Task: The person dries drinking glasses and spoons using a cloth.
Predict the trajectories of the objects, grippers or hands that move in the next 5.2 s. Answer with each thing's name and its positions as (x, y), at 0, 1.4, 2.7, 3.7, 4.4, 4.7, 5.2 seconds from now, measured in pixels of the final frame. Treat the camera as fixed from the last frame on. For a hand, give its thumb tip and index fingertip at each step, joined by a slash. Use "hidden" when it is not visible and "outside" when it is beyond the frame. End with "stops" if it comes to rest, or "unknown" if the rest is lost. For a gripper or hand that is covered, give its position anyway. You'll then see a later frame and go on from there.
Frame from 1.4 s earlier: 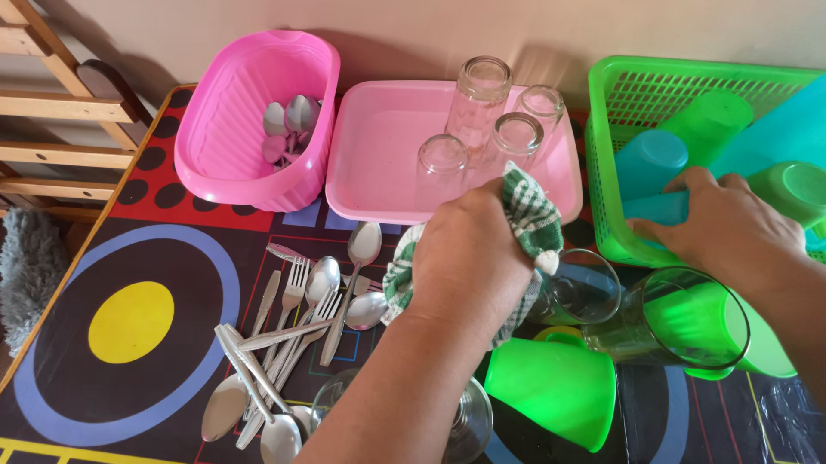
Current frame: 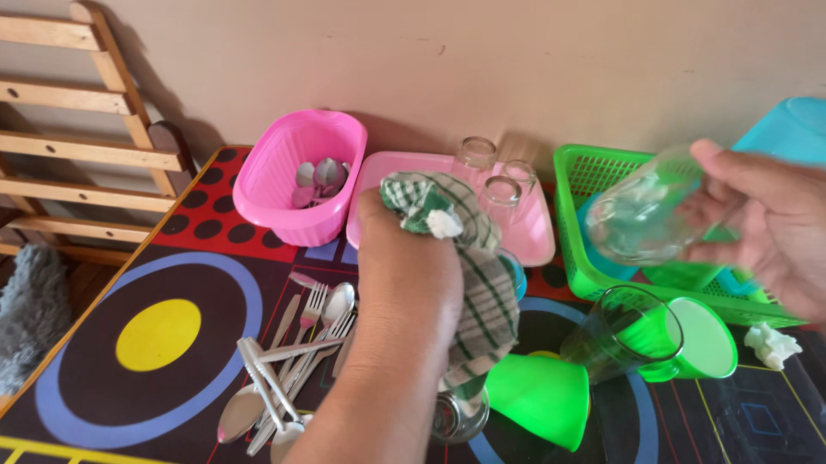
green and white checked cloth: (465, 271) (715, 264) (617, 350) (601, 276) (627, 336) (620, 309) (631, 325)
clear drinking glass: (652, 209) (651, 224) (634, 256) (643, 227) (658, 253) (647, 238) (650, 262)
left hand: (428, 203)/(417, 192) (709, 334)/(647, 267) (659, 302)/(641, 254) (655, 277)/(621, 237) (689, 334)/(698, 277) (659, 308)/(656, 249) (632, 317)/(643, 258)
right hand: (708, 149)/(669, 180) (684, 230)/(621, 234) (665, 194)/(602, 222) (738, 187)/(622, 215) (709, 199)/(640, 210) (693, 178)/(613, 219) (689, 202)/(629, 224)

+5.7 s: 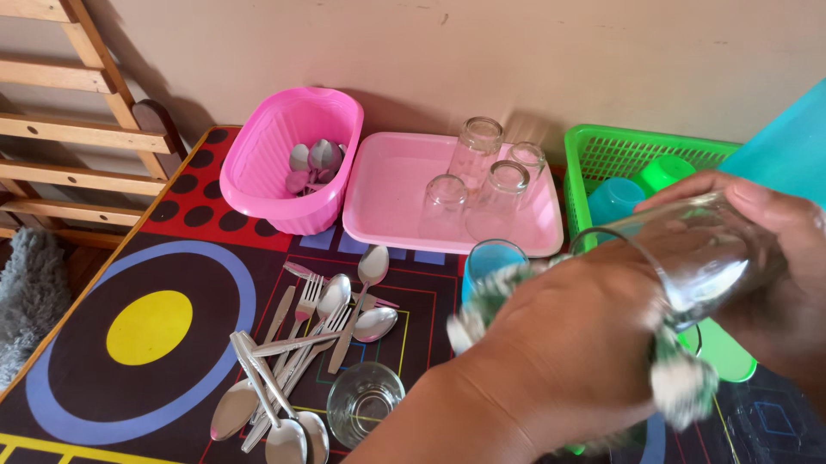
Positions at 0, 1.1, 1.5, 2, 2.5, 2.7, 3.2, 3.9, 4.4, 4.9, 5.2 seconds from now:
green and white checked cloth: (665, 361) (641, 343) (630, 372) (559, 224) (604, 243) (693, 284) (681, 235) (638, 197) (682, 261) (671, 256) (709, 269)
clear drinking glass: (678, 260) (675, 242) (650, 259) (629, 237) (649, 224) (654, 226) (669, 232) (695, 242) (648, 198) (676, 192) (670, 213)
left hand: (677, 360)/(692, 285) (695, 363)/(735, 258) (652, 342)/(679, 247) (578, 196)/(561, 161) (602, 257)/(605, 173) (662, 291)/(679, 152) (723, 233)/(606, 145) (656, 210)/(641, 135) (693, 261)/(642, 184) (699, 260)/(619, 132) (746, 169)/(694, 96)
right hand: (739, 173)/(650, 205) (755, 170)/(660, 194) (698, 189)/(639, 202) (696, 200)/(601, 194) (695, 185)/(601, 173) (747, 168)/(648, 167) (727, 173)/(641, 170) (721, 173)/(635, 168) (719, 183)/(642, 171) (727, 171)/(631, 181) (707, 227)/(665, 169)

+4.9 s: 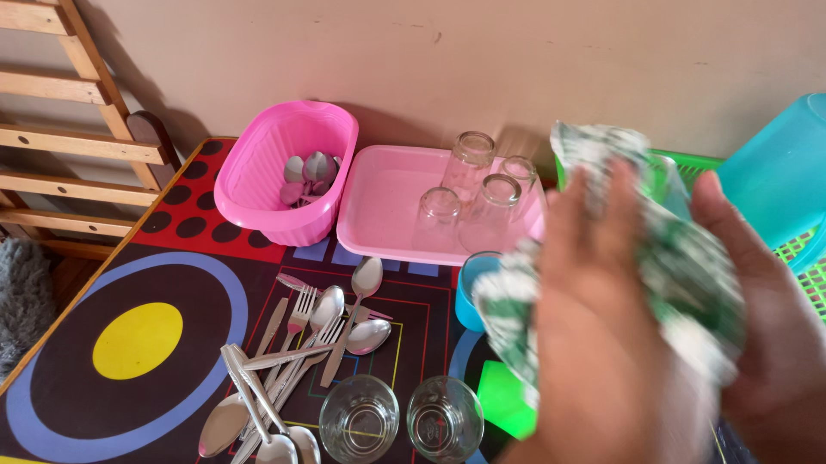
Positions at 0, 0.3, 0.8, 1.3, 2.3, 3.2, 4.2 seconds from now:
green and white checked cloth: (658, 271) (695, 283) (685, 292) (595, 280) (571, 255) (585, 273) (656, 359)
clear drinking glass: (665, 206) (659, 227) (650, 263) (640, 300) hidden hidden (694, 241)
left hand: (685, 275)/(608, 150) (729, 187)/(679, 117) (687, 188)/(626, 139) (618, 152)/(582, 169) (598, 170)/(570, 199) (594, 137)/(562, 201) (712, 296)/(692, 278)
right hand: (713, 187)/(621, 195) (694, 242)/(653, 184) (686, 216)/(627, 196) (661, 226)/(589, 229) (630, 217)/(573, 225) (619, 236)/(554, 239) (696, 237)/(659, 188)

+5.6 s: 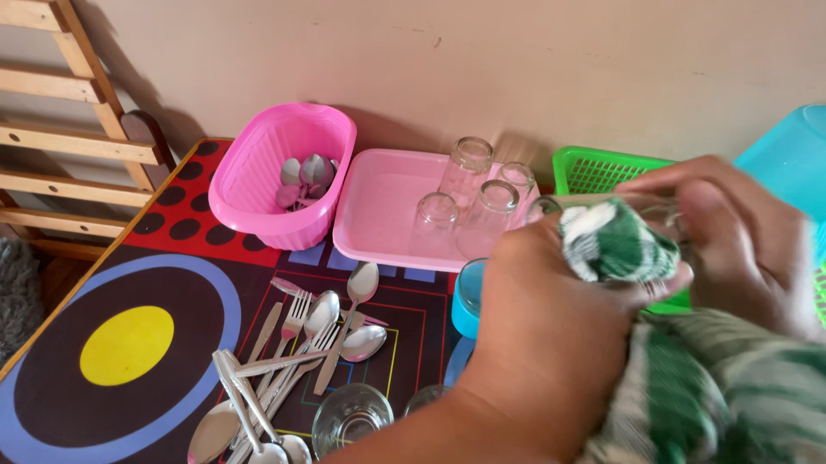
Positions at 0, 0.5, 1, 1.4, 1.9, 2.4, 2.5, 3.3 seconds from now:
green and white checked cloth: (678, 354) (686, 329) (706, 287) (648, 353) (645, 342) (633, 338) (643, 314) (651, 308)
clear drinking glass: (619, 226) (627, 253) (634, 279) (639, 299) (637, 272) (647, 257) (628, 245) (701, 204)
left hand: (696, 294)/(690, 243) (729, 306)/(710, 244) (685, 263)/(670, 221) (630, 401)/(639, 327) (649, 351)/(675, 301) (687, 315)/(685, 286) (657, 318)/(652, 269) (748, 297)/(719, 265)
right hand: (698, 192)/(645, 199) (648, 241)/(649, 217) (642, 249)/(631, 230) (681, 212)/(634, 243) (695, 208)/(646, 226) (725, 213)/(660, 214) (662, 234)/(654, 212) (810, 156)/(709, 160)

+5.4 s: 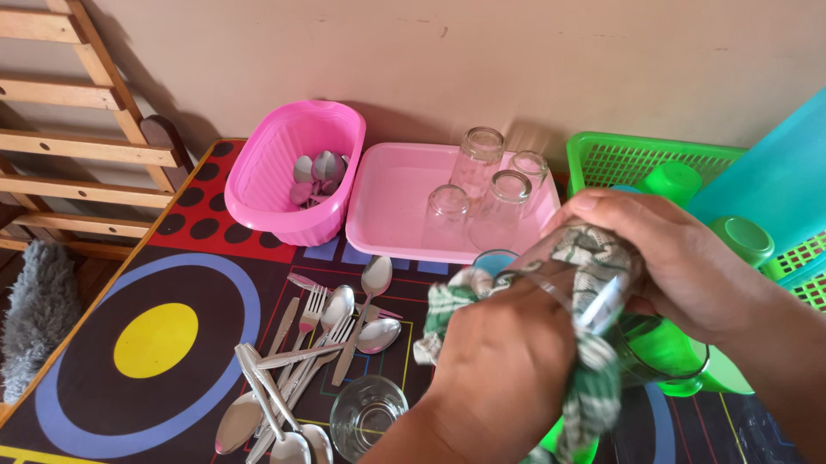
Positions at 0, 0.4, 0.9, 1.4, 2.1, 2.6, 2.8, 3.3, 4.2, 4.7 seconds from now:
green and white checked cloth: (583, 335) (596, 335) (592, 328) (590, 319) (644, 324) (640, 327) (635, 326) (617, 346) (549, 333) (563, 322)
clear drinking glass: (577, 277) (585, 258) (579, 263) (580, 263) (591, 231) (611, 244) (600, 248) (584, 264) (575, 238) (590, 220)
left hand: (575, 340)/(575, 303) (599, 319)/(595, 289) (592, 345)/(591, 263) (621, 318)/(608, 263) (643, 286)/(635, 253) (621, 339)/(625, 276) (606, 335)/(624, 262) (585, 343)/(602, 276) (576, 289)/(588, 262) (576, 282)/(596, 239)
right hand: (596, 197)/(552, 242) (616, 171)/(562, 210) (601, 189)/(557, 215) (607, 196)/(562, 221) (625, 197)/(592, 192) (611, 200)/(581, 220) (658, 170)/(599, 195) (618, 196)/(573, 219) (607, 196)/(553, 205) (649, 178)/(575, 181)

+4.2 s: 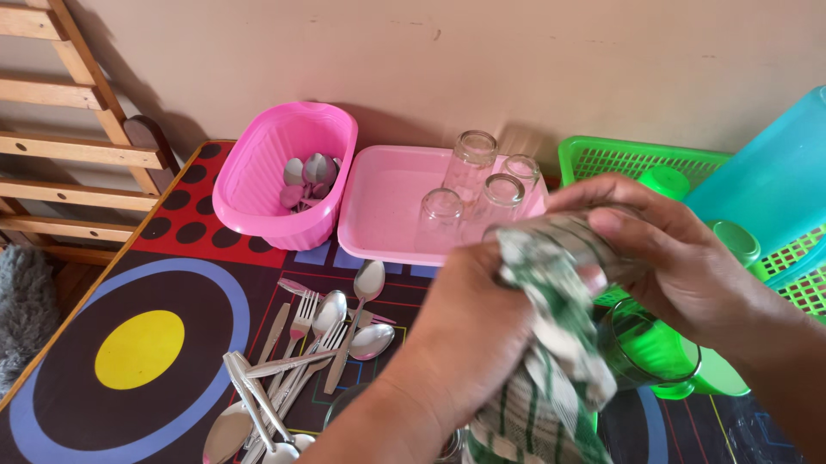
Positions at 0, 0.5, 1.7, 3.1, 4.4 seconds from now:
green and white checked cloth: (549, 342) (563, 331) (559, 331) (552, 238) (618, 231)
clear drinking glass: (574, 245) (590, 228) (582, 242) (603, 258) hidden
left hand: (576, 298)/(588, 271) (577, 290)/(597, 248) (570, 306)/(588, 275) (538, 175)/(541, 143) (614, 297)/(627, 199)
right hand: (607, 204)/(553, 212) (651, 187)/(576, 188) (642, 202)/(571, 221) (642, 210)/(574, 214) (659, 221)/(607, 213)

